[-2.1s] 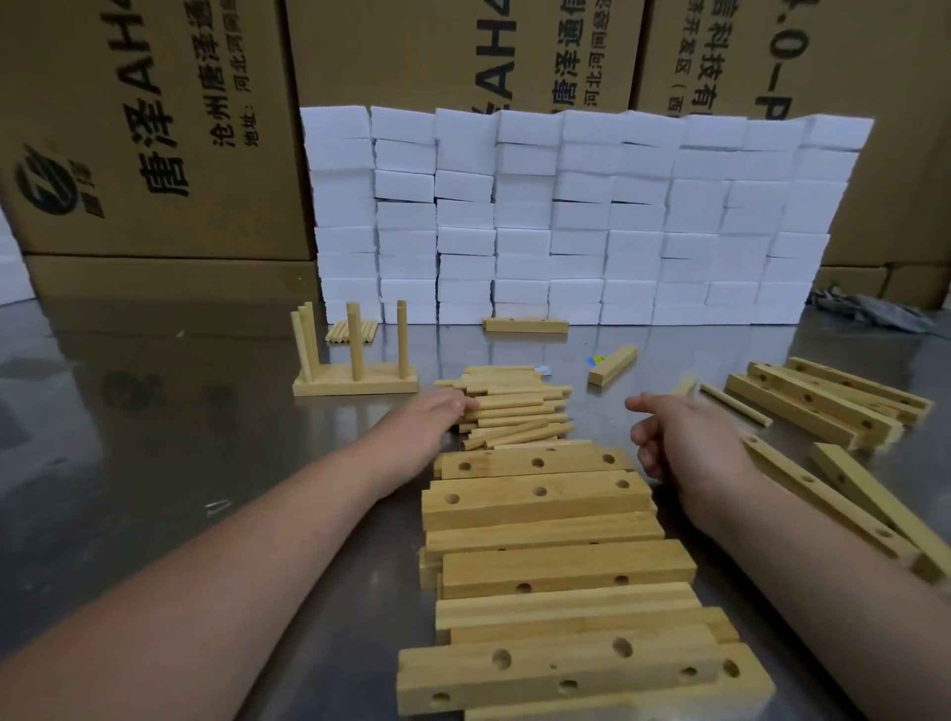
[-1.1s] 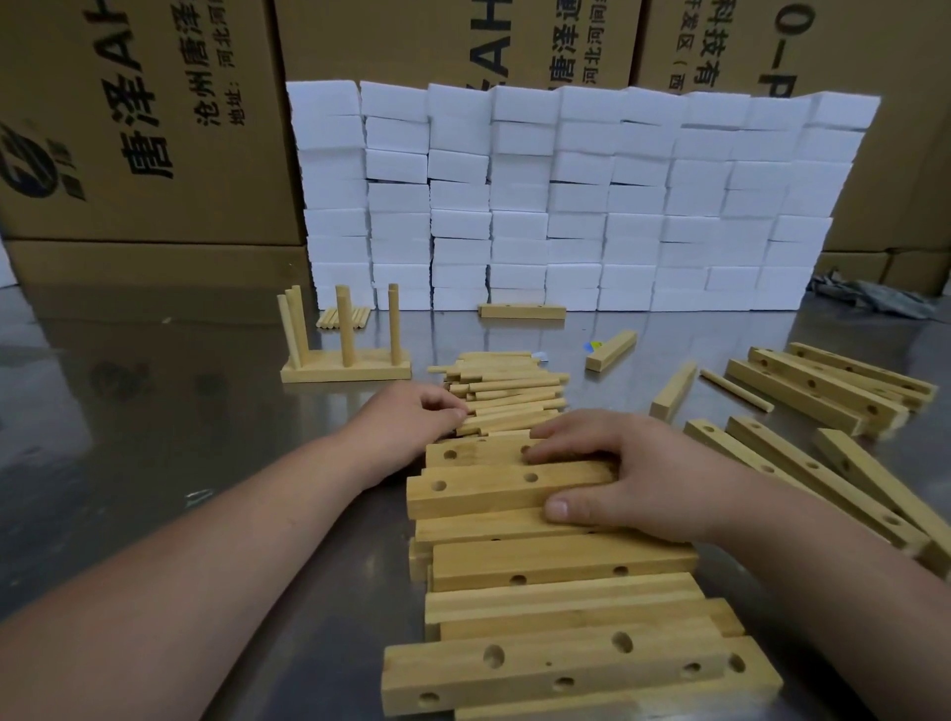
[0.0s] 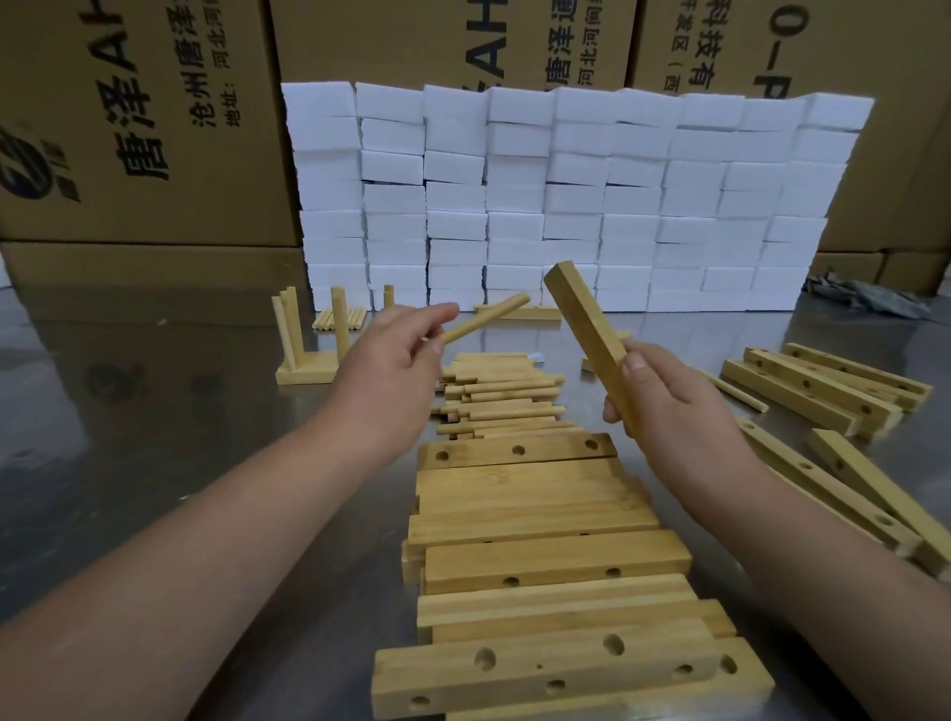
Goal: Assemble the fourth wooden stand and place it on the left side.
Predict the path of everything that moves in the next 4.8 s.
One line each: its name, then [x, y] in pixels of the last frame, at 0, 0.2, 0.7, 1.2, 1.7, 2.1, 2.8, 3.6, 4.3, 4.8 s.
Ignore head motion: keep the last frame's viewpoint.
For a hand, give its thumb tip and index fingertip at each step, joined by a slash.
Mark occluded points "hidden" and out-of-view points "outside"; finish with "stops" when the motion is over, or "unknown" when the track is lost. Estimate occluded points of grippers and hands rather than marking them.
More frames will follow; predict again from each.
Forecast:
wooden bar with holes: [599, 345] [599, 332] [580, 358] [573, 354] [568, 359] [569, 358] [583, 358] [615, 360] [607, 355] [599, 354]
wooden dowel: [484, 317] [493, 309] [495, 339] [485, 331] [480, 337] [480, 338] [490, 317] [533, 296] [524, 285] [512, 288]
wooden dowel: hidden hidden hidden hidden hidden hidden hidden [486, 415] [536, 356] [526, 365]
left hand: [430, 324]/[460, 295] [438, 314]/[477, 300] [468, 345]/[479, 316] [456, 336]/[471, 320] [463, 342]/[477, 340] [468, 341]/[481, 350] [439, 310]/[463, 323] [441, 395]/[457, 392] [477, 356]/[510, 339] [499, 369]/[523, 360]
right hand: [626, 347]/[586, 353] [603, 355]/[595, 357] [587, 374]/[569, 343] [584, 380]/[561, 326] [580, 385]/[558, 331] [582, 388]/[554, 331] [586, 384]/[564, 324] [613, 383]/[591, 329] [598, 375]/[589, 300] [595, 373]/[584, 303]

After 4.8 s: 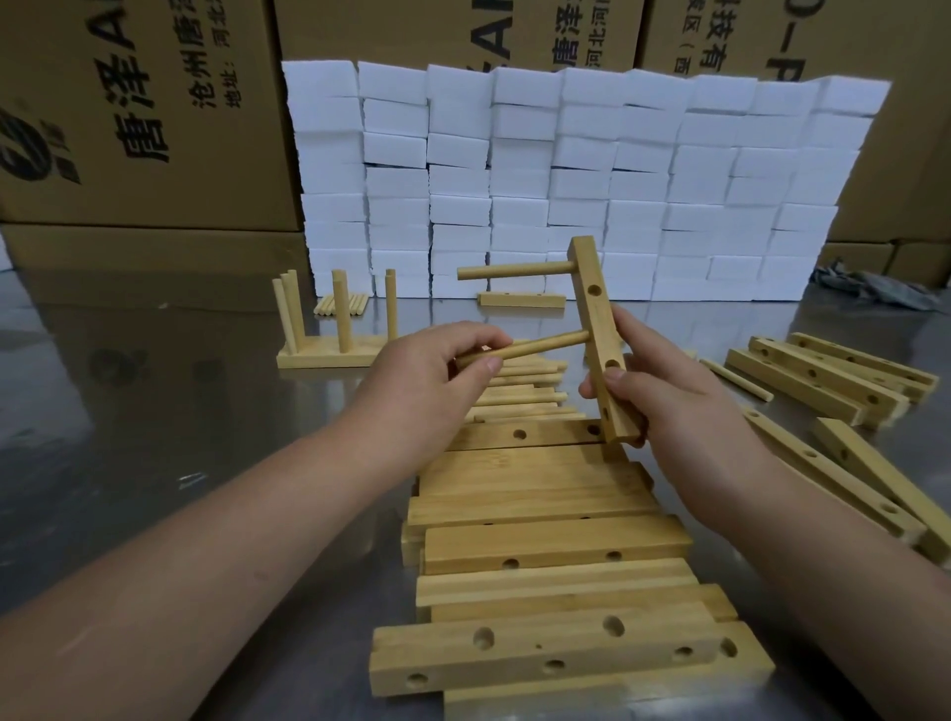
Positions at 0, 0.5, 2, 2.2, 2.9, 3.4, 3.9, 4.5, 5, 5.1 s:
wooden bar with holes: [603, 339] [590, 347] [621, 336] [617, 340] [605, 350] [605, 349] [604, 350] [613, 350] [627, 343] [625, 342]
wooden dowel: [516, 269] [499, 278] [552, 267] [547, 273] [534, 289] [534, 288] [530, 290] [544, 286] [559, 279] [554, 278]
wooden dowel: [529, 348] [522, 343] [548, 319] [543, 324] [533, 339] [532, 340] [531, 342] [543, 333] [558, 312] [556, 312]
wooden dowel: hidden hidden hidden hidden hidden hidden [500, 411] [465, 407] [548, 370] [560, 374]
left hand: [501, 351]/[526, 342] [487, 336]/[505, 316] [451, 405]/[474, 416] [454, 413]/[472, 415] [471, 404]/[483, 415] [467, 405]/[485, 415] [462, 406]/[472, 416] [442, 381]/[451, 401] [518, 357]/[550, 355] [531, 363]/[563, 357]
right hand: [599, 357]/[589, 285] [589, 363]/[581, 291] [617, 351]/[619, 311] [614, 352]/[613, 313] [602, 362]/[599, 324] [600, 363]/[601, 323] [598, 362]/[598, 324] [612, 353]/[611, 322] [634, 345]/[614, 330] [633, 342]/[608, 335]

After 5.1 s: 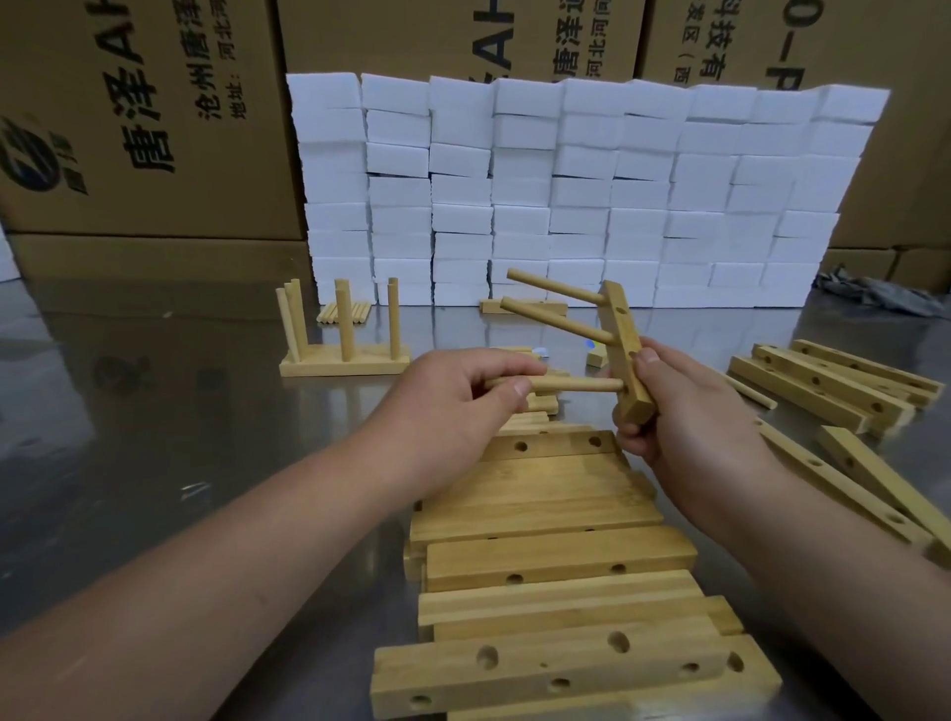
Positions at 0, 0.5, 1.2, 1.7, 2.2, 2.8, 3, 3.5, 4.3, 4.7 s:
wooden bar with holes: [627, 351] [627, 351] [617, 329] [610, 335] [631, 346] [577, 381] [571, 377] [407, 305] [350, 380] [356, 374]
wooden dowel: [556, 287] [555, 288] [533, 260] [519, 270] [553, 252] [465, 304] [466, 299] [304, 285] [284, 338] [293, 331]
wooden dowel: [557, 321] [557, 323] [540, 319] [534, 327] [589, 279] [551, 304] [553, 296] [364, 249] [340, 332] [347, 328]
wooden dowel: [562, 384] [569, 391] [574, 399] [578, 402] [644, 329] [672, 316] [670, 302] [432, 220] [396, 329] [401, 328]
left hand: [533, 373]/[565, 366] [539, 379]/[575, 380] [560, 388]/[562, 426] [558, 392]/[559, 419] [444, 326]/[470, 332] [489, 362]/[499, 335] [482, 376]/[489, 340] [349, 336]/[349, 328] [295, 380]/[278, 371] [303, 368]/[290, 370]
right hand: [635, 351]/[609, 344] [637, 352]/[611, 333] [625, 352]/[582, 342] [629, 347]/[630, 296] [668, 350]/[627, 335] [640, 341]/[643, 395] [657, 326]/[633, 379] [667, 337]/[611, 360] [641, 350]/[604, 367] [629, 352]/[597, 369]

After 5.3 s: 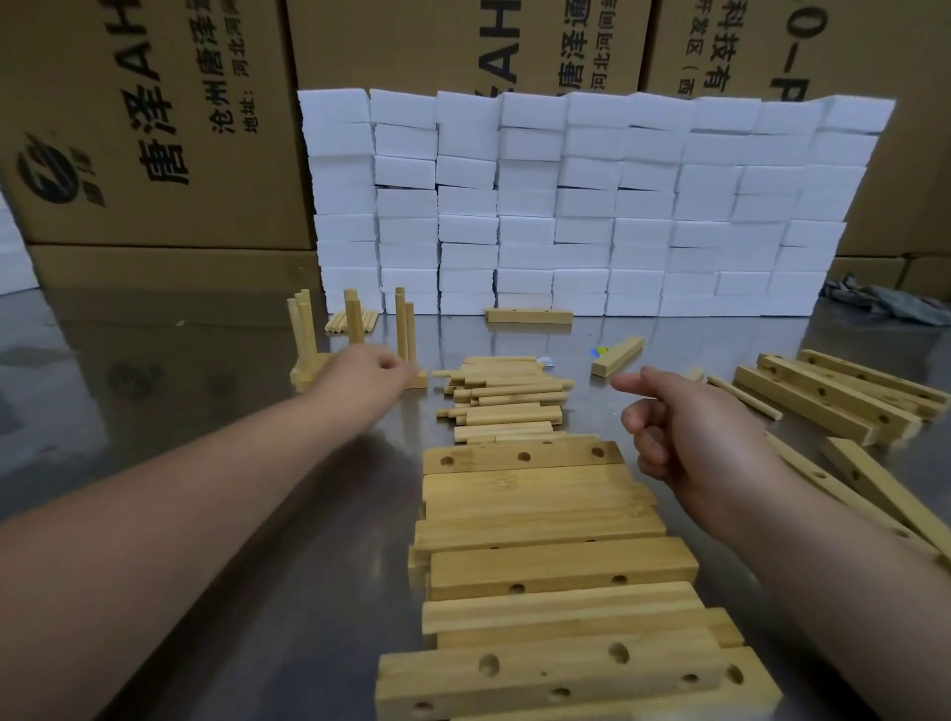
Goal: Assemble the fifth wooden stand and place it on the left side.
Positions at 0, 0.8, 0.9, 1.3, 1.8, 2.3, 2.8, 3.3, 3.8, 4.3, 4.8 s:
wooden bar with holes: [523, 455] [523, 455] [523, 455] [521, 456] [576, 355] [644, 357] [623, 359] [614, 366] [598, 365] [591, 371] [576, 385]
wooden dowel: hidden hidden hidden hidden hidden hidden hidden hidden [499, 405] [493, 376] [486, 356]
left hand: [408, 358]/[406, 378] [457, 407]/[477, 423] [461, 409]/[478, 427] [458, 407]/[475, 424] [449, 405]/[465, 429] [442, 400]/[462, 426] [458, 389]/[478, 424] [477, 414]/[488, 433] [460, 381]/[473, 396] [447, 375]/[458, 368] [453, 369]/[452, 373]
right hand: [634, 367]/[607, 380] [553, 442]/[539, 412] [551, 452]/[539, 421] [562, 449]/[555, 451] [635, 367]/[610, 356] [618, 364]/[590, 416] [609, 371]/[581, 424] [603, 376]/[574, 431] [603, 389]/[597, 402] [598, 399]/[599, 367] [583, 408]/[582, 392]

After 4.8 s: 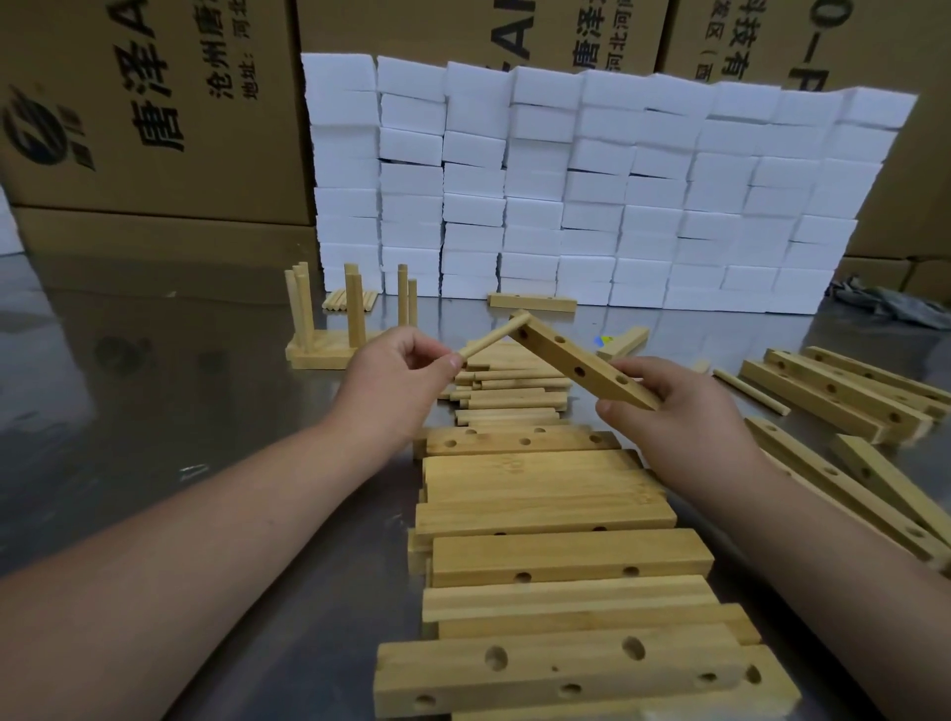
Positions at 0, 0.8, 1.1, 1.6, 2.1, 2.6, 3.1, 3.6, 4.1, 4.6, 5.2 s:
wooden bar with holes: [587, 369] [581, 350] [584, 346] [581, 343] [577, 333] [572, 341] [665, 328] [632, 342] [621, 342] stops
wooden dowel: [493, 336] [489, 335] [492, 330] [488, 329] [485, 324] [484, 312] [599, 246] [547, 289] [534, 302] stops
left hand: [458, 349]/[458, 353] [450, 338]/[467, 339] [452, 333]/[469, 348] [451, 320]/[472, 358] [456, 314]/[465, 363] [448, 297]/[472, 331] [460, 388]/[483, 410] [461, 385]/[474, 412] [472, 374]/[498, 399] [486, 380]/[505, 398] [483, 414]/[500, 419]
right hand: [592, 394]/[594, 377] [608, 358]/[589, 340] [608, 361]/[589, 339] [611, 365]/[599, 334] [605, 370]/[586, 331] [598, 373]/[580, 324] [685, 334]/[650, 337] [650, 346]/[630, 333] [640, 351]/[623, 337] stops

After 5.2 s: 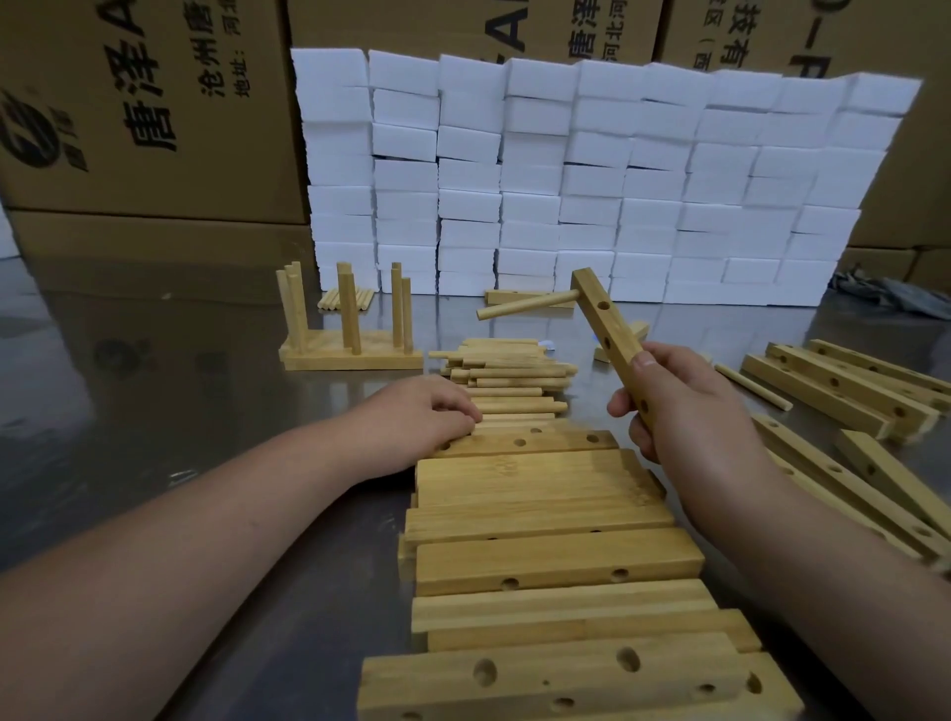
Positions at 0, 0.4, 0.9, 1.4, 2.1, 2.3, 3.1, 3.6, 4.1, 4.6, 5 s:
wooden bar with holes: [615, 340] [631, 336] [628, 344] [625, 341] [613, 324] [613, 333] [596, 337] [593, 338] [578, 344] [574, 349] [629, 322]
wooden dowel: [528, 305] [551, 290] [549, 301] [540, 293] [521, 257] [527, 258] [494, 273] [492, 280] [461, 301] [469, 305] [441, 406]
wooden dowel: hidden hidden [498, 403] [492, 348] [541, 334] [543, 340] [525, 336] [525, 346] [499, 370] [496, 383] [550, 322]
left hand: [478, 414]/[496, 419] [477, 420]/[480, 427] [464, 404]/[483, 393] [445, 345]/[469, 328] [501, 346]/[526, 332] [505, 353]/[540, 345] [482, 331]/[514, 331] [480, 331]/[507, 360] [438, 302]/[448, 276] [423, 297]/[451, 316] [413, 306]/[442, 307]
right hand: [633, 348]/[616, 335] [639, 368]/[627, 329] [637, 371]/[629, 334] [632, 375]/[636, 321] [620, 353]/[597, 297] [617, 352]/[595, 309] [606, 365]/[574, 302] [605, 372]/[581, 304] [607, 365]/[569, 307] [604, 371]/[568, 309] [642, 344]/[611, 292]

